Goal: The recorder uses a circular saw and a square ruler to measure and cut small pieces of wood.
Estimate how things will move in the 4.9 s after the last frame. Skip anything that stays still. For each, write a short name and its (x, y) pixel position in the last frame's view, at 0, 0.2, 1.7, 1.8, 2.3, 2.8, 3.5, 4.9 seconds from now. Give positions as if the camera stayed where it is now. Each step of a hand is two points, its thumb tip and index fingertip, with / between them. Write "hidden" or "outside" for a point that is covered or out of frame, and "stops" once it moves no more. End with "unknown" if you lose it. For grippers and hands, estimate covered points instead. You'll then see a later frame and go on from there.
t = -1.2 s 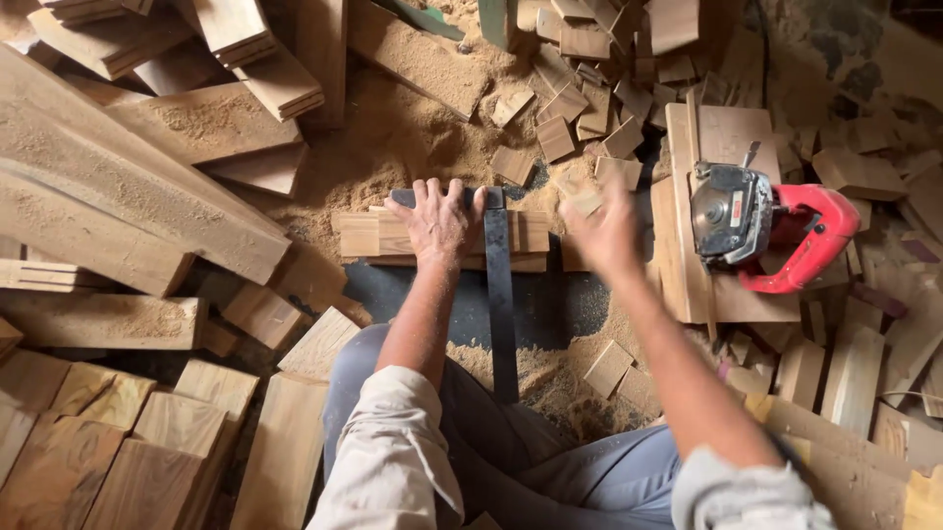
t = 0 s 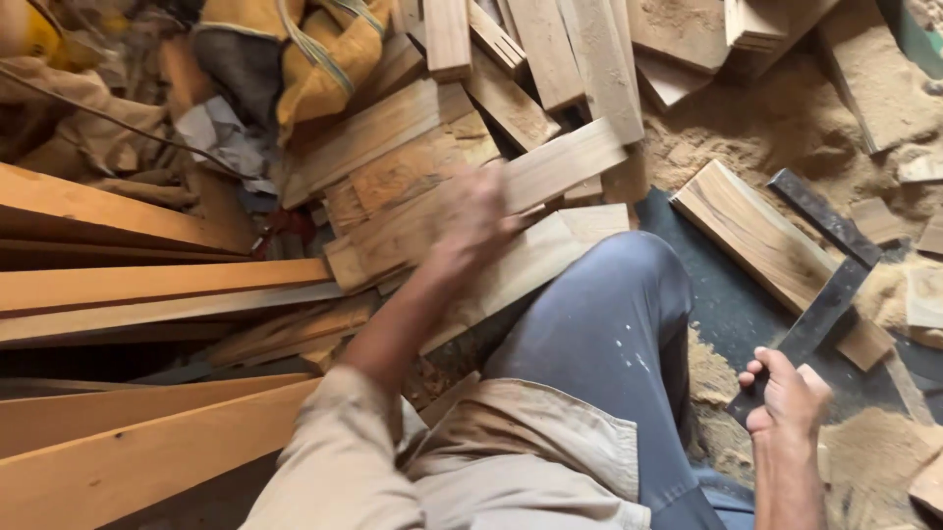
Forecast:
black metal square ruler: (825, 306) (799, 302) (837, 332) (830, 329) (825, 315) (839, 313) outside (797, 337)
short wooden plank: (479, 203) (410, 176) (381, 167) stops
short wooden plank: (383, 74) (383, 74) (383, 74) (383, 74) (384, 55) outside (761, 216) (795, 269)
yellow cloth bag: (302, 52) (302, 52) (294, 10) (290, 4) (452, 34) stops
left hand: (522, 213)/(504, 163) (426, 205)/(386, 169) (281, 73)/(260, 60) (288, 86)/(269, 77) (389, 50)/(386, 49) outside (772, 269)/(796, 260) (858, 278)/(848, 239)
right hand: (761, 350)/(774, 354) (744, 345)/(752, 351) (777, 399)/(778, 405) (771, 393)/(772, 400) (762, 378)/(761, 385) (763, 376)/(766, 388) (846, 456)/(839, 461) (908, 418)/(931, 424)

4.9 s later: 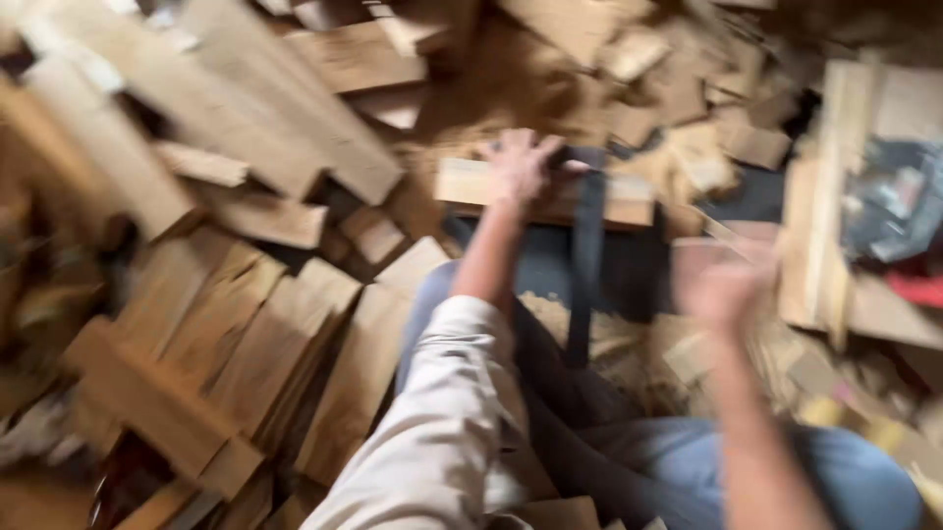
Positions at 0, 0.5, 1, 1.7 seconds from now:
red circular saw with wooden base: (891, 213) (891, 213) (808, 233) (668, 265)
left hand: (584, 168)/(559, 140) (577, 160)/(548, 141) (580, 167)/(549, 148) (569, 161)/(538, 150)

